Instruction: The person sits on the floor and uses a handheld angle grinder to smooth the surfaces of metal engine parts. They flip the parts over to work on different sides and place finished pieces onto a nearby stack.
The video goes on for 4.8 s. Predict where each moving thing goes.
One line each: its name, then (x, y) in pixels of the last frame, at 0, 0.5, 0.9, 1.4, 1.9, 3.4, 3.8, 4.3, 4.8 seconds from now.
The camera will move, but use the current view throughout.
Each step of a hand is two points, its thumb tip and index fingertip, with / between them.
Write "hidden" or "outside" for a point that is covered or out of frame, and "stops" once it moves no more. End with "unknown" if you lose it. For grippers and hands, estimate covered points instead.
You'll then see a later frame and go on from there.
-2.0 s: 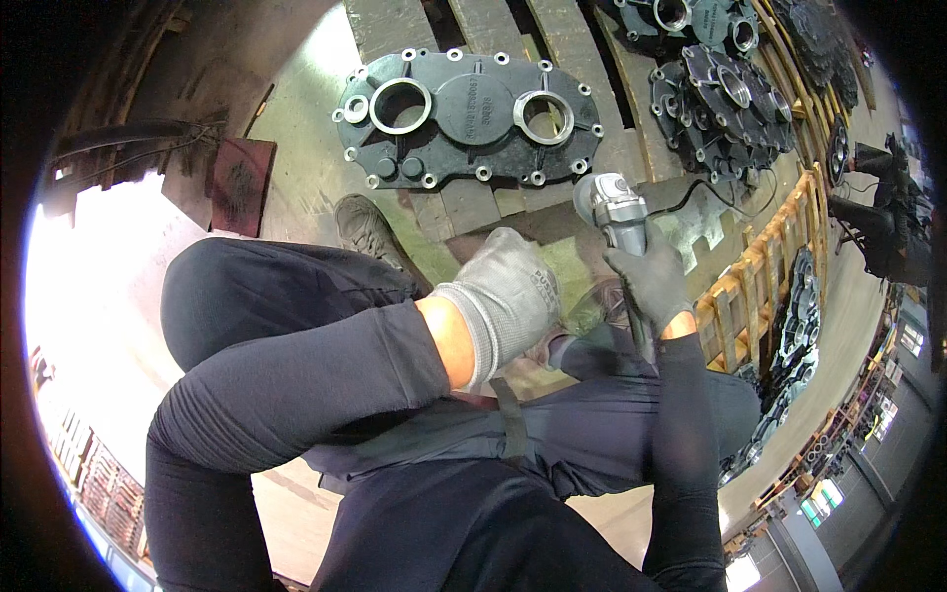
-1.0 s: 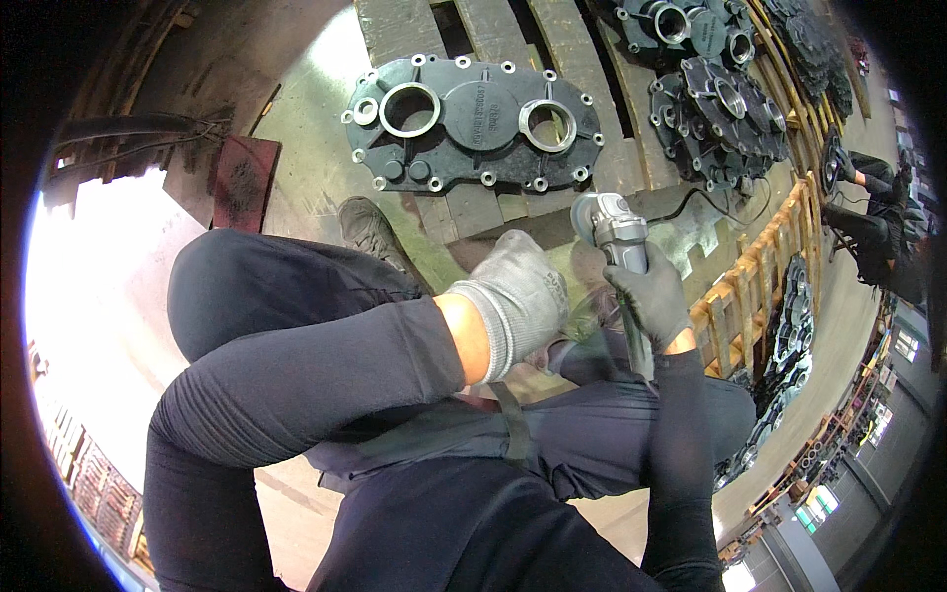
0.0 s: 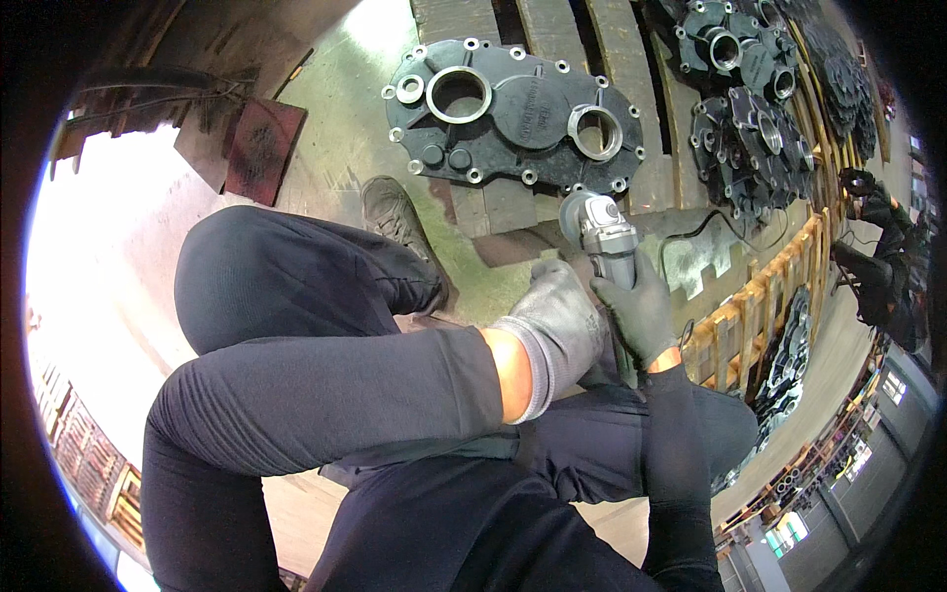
grey angle grinder: (616, 269) (613, 279) (612, 272) (615, 272) (582, 255) (565, 260) (534, 244) (537, 246) (523, 252)
left hand: (564, 344)/(559, 334) (566, 352)/(559, 342) (566, 353)/(572, 338) (569, 344)/(569, 331) (573, 352)/(581, 339) (571, 354)/(571, 347) (609, 349)/(609, 339) (592, 341)/(592, 328) (602, 357)/(601, 350)
right hand: (597, 280)/(619, 253) (596, 293)/(618, 261) (597, 282)/(621, 254) (598, 281)/(616, 257) (563, 271)/(583, 240) (562, 275)/(569, 241) (514, 270)/(539, 214) (510, 271)/(537, 225) (502, 275)/(525, 218)

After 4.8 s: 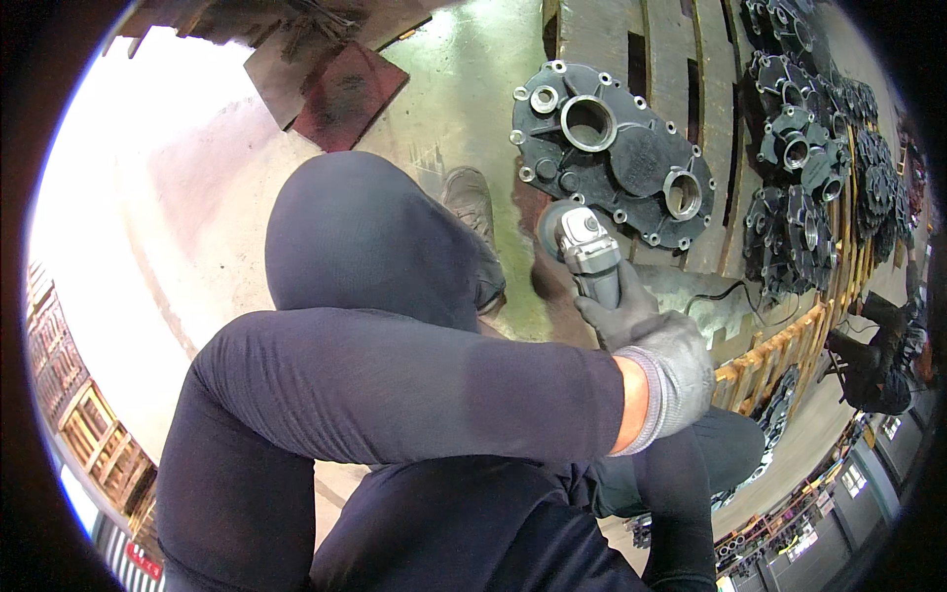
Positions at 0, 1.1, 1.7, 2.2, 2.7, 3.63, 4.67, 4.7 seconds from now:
grey angle grinder: (599, 284) (541, 255) (524, 254) (522, 257) (518, 244) hidden (515, 241) (515, 246)
left hand: (658, 392)/(656, 386) (670, 392)/(669, 388) (645, 386)/(640, 382) (623, 382)/(633, 370) (638, 378)/(630, 375) (636, 378)/(631, 371) (624, 376)/(627, 373) (625, 376)/(628, 373)
right hand: (578, 300)/(606, 254) (521, 270)/(550, 230) (503, 265)/(536, 232) (501, 271)/(536, 244) (498, 260)/(532, 233) unknown

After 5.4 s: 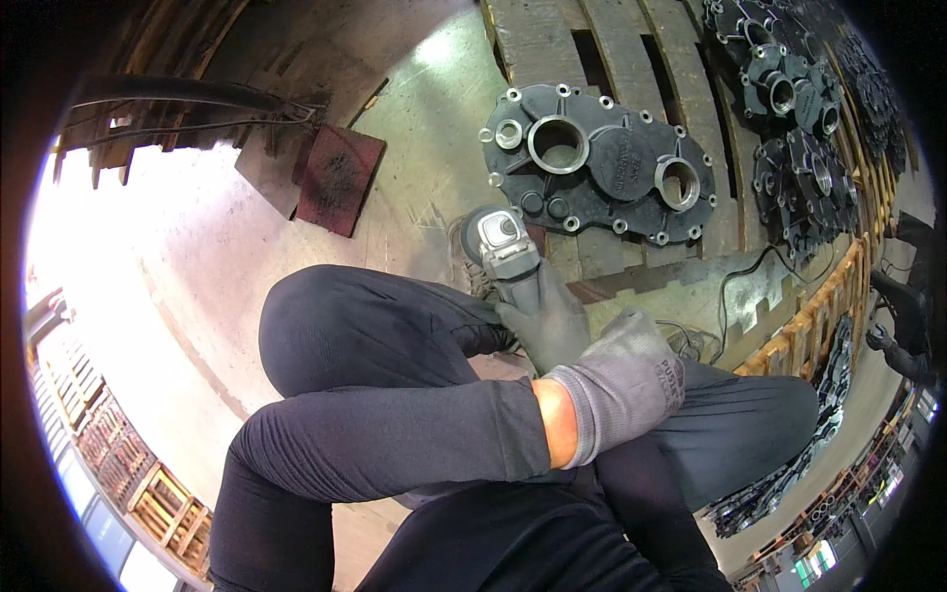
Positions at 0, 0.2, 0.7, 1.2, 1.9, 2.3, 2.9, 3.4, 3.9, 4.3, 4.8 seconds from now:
grey angle grinder: (519, 289) (515, 302) (518, 263) (506, 262) (504, 263) (512, 248) (501, 263) (785, 308) (839, 348) (834, 353) (822, 322)
dark metal gearbox cover with two large bores: (605, 166) (605, 166) (605, 166) (605, 166) (605, 166) (605, 166) (605, 166) (605, 166) (605, 166) (590, 160) (580, 184)
left hand: (652, 392)/(654, 389) (659, 389)/(655, 389) (662, 399)/(661, 392) (660, 400)/(658, 393) (653, 405)/(652, 391) (656, 397)/(659, 379) (657, 367)/(663, 336) (656, 364)/(654, 351) (600, 218)/(618, 192) (665, 213)/(660, 186) (630, 248)/(643, 236)
right hand: (502, 310)/(535, 262) (499, 321)/(526, 273) (499, 282)/(527, 238) (489, 280)/(520, 238) (490, 287)/(516, 237) (494, 272)/(527, 226) (483, 287)/(506, 236) (812, 280)/(794, 260) (873, 327)/(852, 296) (867, 331)/(845, 303) (855, 298)/(828, 278)

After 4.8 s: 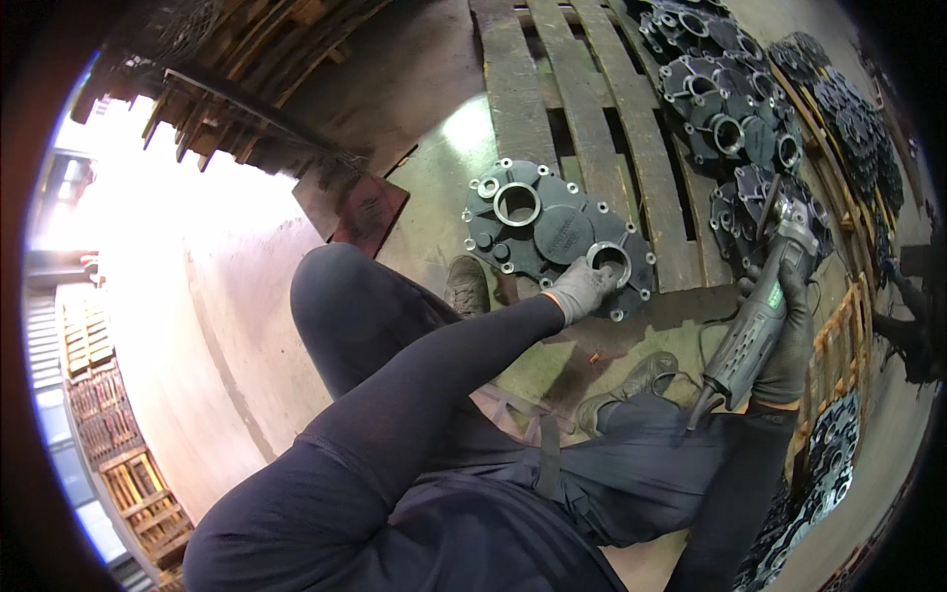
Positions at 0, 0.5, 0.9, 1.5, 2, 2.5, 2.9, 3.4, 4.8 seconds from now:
grey angle grinder: (762, 306) (737, 294) (740, 299) (732, 302) (747, 314) (757, 323) (743, 308) (734, 307) (749, 338)
dark metal gearbox cover with two large bores: (559, 238) (563, 240) (563, 240) (563, 240) (563, 240) (599, 192) (589, 194) (540, 211) (583, 219)
left hand: (598, 289)/(611, 280) (460, 215)/(460, 217) (468, 213)/(474, 210) (465, 212)/(469, 211) (479, 188)/(484, 190) (632, 228)/(631, 223) (614, 257)/(614, 249) (533, 283)/(536, 276) (628, 234)/(629, 233)
right hand: (787, 267)/(762, 265) (761, 252)/(744, 251) (758, 259)/(742, 258) (749, 262)/(729, 272) (765, 278)/(746, 284) (789, 301)/(777, 276) (773, 278)/(765, 256) (750, 279)/(731, 284) (760, 310)/(750, 311)

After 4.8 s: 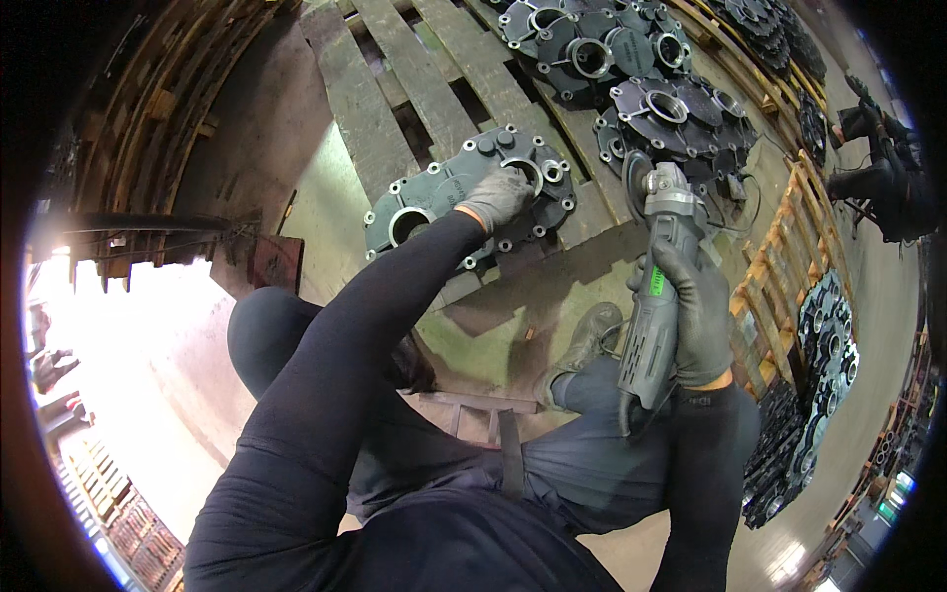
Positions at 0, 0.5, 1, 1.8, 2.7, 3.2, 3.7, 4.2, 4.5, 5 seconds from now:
grey angle grinder: (661, 281) (636, 292) (614, 221) (580, 200) (611, 229) (602, 239) (600, 238) (605, 241) (602, 272) (597, 285)
dark metal gearbox cover with two large bores: (468, 203) (434, 223) stops
left hand: (517, 201)/(520, 198) (474, 230)/(486, 221) (489, 301)/(484, 299) (519, 350)/(513, 349) (527, 353)/(517, 351) (523, 355)/(516, 353) (525, 354)/(517, 351) (522, 355)/(515, 353) (525, 371)/(520, 368) (523, 375)/(520, 370)
right hand: (663, 247)/(656, 249) (625, 258)/(632, 251) (588, 215)/(604, 195) (563, 205)/(583, 177) (595, 235)/(615, 206) (584, 247)/(607, 225) (584, 248)/(604, 215) (590, 250)/(608, 218) (587, 287)/(600, 247) (583, 299)/(598, 264)

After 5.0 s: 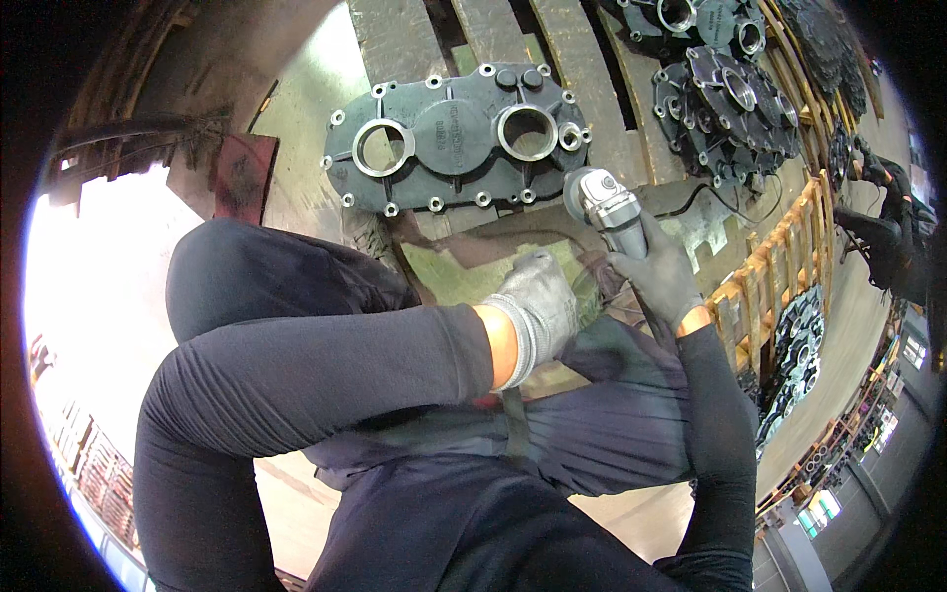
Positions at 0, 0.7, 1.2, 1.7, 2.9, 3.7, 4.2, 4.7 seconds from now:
grey angle grinder: (629, 244) (622, 242) (631, 245) (624, 245) (633, 262) (578, 263) (585, 272) (592, 278)
left hand: (540, 332)/(534, 325) (547, 331)/(540, 320) (549, 326)/(543, 314) (543, 320)/(538, 314) (542, 334)/(540, 323) (527, 375)/(522, 364) (533, 370)/(531, 356) (541, 363)/(540, 348)
right hand: (613, 257)/(632, 221) (609, 254)/(626, 220) (614, 253)/(630, 221) (608, 253)/(625, 219) (612, 267)/(632, 229) (559, 278)/(582, 239) (561, 282)/(585, 244) (572, 293)/(593, 257)

